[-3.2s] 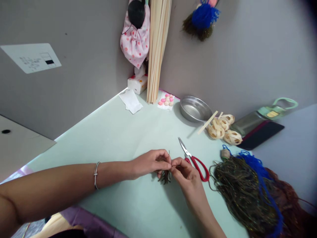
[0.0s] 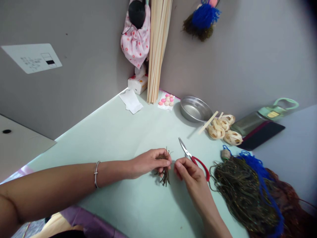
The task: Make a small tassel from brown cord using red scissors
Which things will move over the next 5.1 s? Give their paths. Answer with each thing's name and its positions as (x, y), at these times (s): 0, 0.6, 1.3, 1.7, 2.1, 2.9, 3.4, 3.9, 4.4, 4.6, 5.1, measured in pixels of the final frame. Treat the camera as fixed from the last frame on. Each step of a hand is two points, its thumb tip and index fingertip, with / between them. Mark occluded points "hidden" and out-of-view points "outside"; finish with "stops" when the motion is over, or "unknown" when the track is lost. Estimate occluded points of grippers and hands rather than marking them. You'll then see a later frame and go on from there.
left hand: (174, 163)/(170, 164) (173, 168)/(169, 167) (172, 163)/(168, 164) (170, 164)/(168, 164) (171, 164)/(168, 164) (173, 154)/(168, 158) (177, 170)/(170, 164) (174, 173)/(169, 160) (172, 162)/(170, 159) (171, 159)/(169, 157) (175, 163)/(176, 154)
right hand: (176, 161)/(175, 171) (171, 165)/(172, 169) (171, 164)/(171, 171) (175, 161)/(174, 168) (172, 164)/(175, 166) (171, 164)/(174, 164) (178, 160)/(180, 159) (180, 160)/(179, 165) (186, 158)/(181, 162) (170, 168)/(170, 175) (176, 161)/(174, 167)

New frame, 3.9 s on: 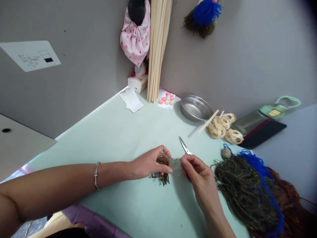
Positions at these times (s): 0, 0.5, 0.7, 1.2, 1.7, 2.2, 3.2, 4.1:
small brown cord tassel: (164, 166) (165, 166) (165, 166) (168, 166) (171, 166) (170, 166) (166, 165) (164, 165)
left hand: (174, 171)/(170, 159) (173, 161)/(170, 158) (172, 158)/(170, 155) (175, 162)/(176, 153) (166, 148)/(168, 139) (171, 153)/(170, 156) (175, 162)/(170, 163) (176, 162)/(171, 160)
right hand: (180, 159)/(179, 164) (186, 157)/(181, 161) (171, 167)/(170, 174) (176, 160)/(174, 165) (179, 160)/(179, 165) (174, 162)/(173, 167) (178, 160)/(178, 165) (175, 160)/(174, 165)

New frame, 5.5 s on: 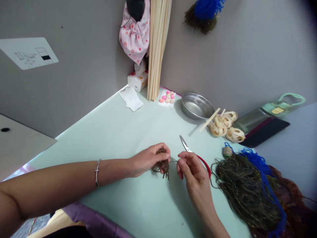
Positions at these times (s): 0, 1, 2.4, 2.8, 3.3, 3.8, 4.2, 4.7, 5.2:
small brown cord tassel: (163, 163) (164, 165) (164, 164) (164, 164) (164, 168) (165, 167) (164, 168) (162, 167) (161, 172)
left hand: (174, 155)/(169, 157) (175, 161)/(171, 159) (176, 154)/(168, 158) (175, 155)/(168, 157) (174, 162)/(170, 162) (175, 160)/(171, 160) (174, 163)/(170, 161) (175, 168)/(172, 159) (177, 179)/(170, 164)
right hand: (179, 160)/(176, 159) (175, 161)/(174, 165) (176, 160)/(169, 164) (176, 160)/(175, 164) (174, 163)/(174, 167) (174, 161)/(173, 166) (172, 164)/(175, 169) (179, 162)/(177, 163) (175, 166)/(176, 163)

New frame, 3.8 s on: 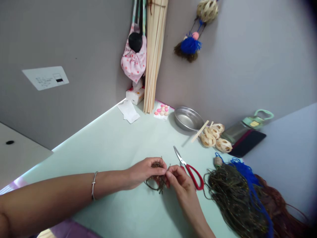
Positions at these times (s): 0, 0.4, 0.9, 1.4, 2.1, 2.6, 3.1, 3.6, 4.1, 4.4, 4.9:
small brown cord tassel: (159, 177) (158, 178) (156, 177) (156, 183) (155, 186) (152, 178) (155, 182) (153, 182) (153, 181) (153, 182) (155, 179)
left hand: (168, 171)/(165, 171) (168, 173)/(164, 171) (168, 178)/(166, 169) (170, 188)/(164, 174) (170, 192)/(167, 183) (169, 176)/(164, 172) (169, 177)/(163, 175) (167, 177)/(163, 175) (167, 178)/(163, 175) (169, 178)/(164, 174) (167, 169)/(162, 169)
right hand: (168, 171)/(167, 176) (166, 175)/(169, 179) (172, 172)/(170, 174) (168, 176)/(169, 174) (178, 172)/(175, 164) (171, 174)/(170, 183) (169, 172)/(169, 183) (164, 177)/(165, 178) (164, 178)/(166, 180) (165, 177)/(168, 181) (163, 180)/(164, 179)

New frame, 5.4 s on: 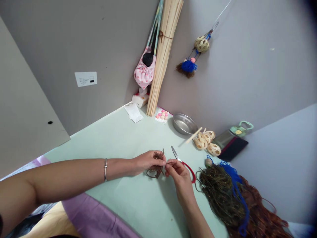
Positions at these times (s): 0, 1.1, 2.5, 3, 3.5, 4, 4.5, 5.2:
right hand: (166, 163)/(166, 164) (167, 163)/(167, 164) (165, 164)/(165, 168) (166, 162)/(166, 164) (173, 160)/(170, 163) (170, 162)/(170, 164) (172, 160)/(167, 168) (167, 162)/(170, 175)

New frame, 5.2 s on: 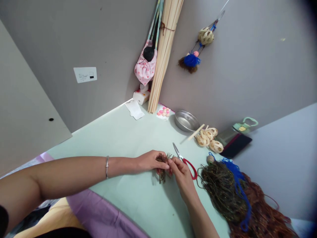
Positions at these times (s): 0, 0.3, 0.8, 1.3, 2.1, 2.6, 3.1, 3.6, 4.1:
left hand: (172, 167)/(166, 164) (171, 158)/(165, 159) (169, 160)/(165, 160) (171, 155)/(167, 156) (171, 160)/(166, 161) (171, 160)/(166, 161) (170, 160)/(165, 162) (171, 157)/(165, 158) (170, 157)/(166, 156)
right hand: (169, 159)/(171, 171) (170, 160)/(169, 163) (168, 161)/(170, 159) (168, 162)/(169, 161) (169, 161)/(169, 164) (171, 159)/(166, 166) (168, 161)/(168, 165) (169, 161)/(170, 163) (171, 160)/(172, 160)

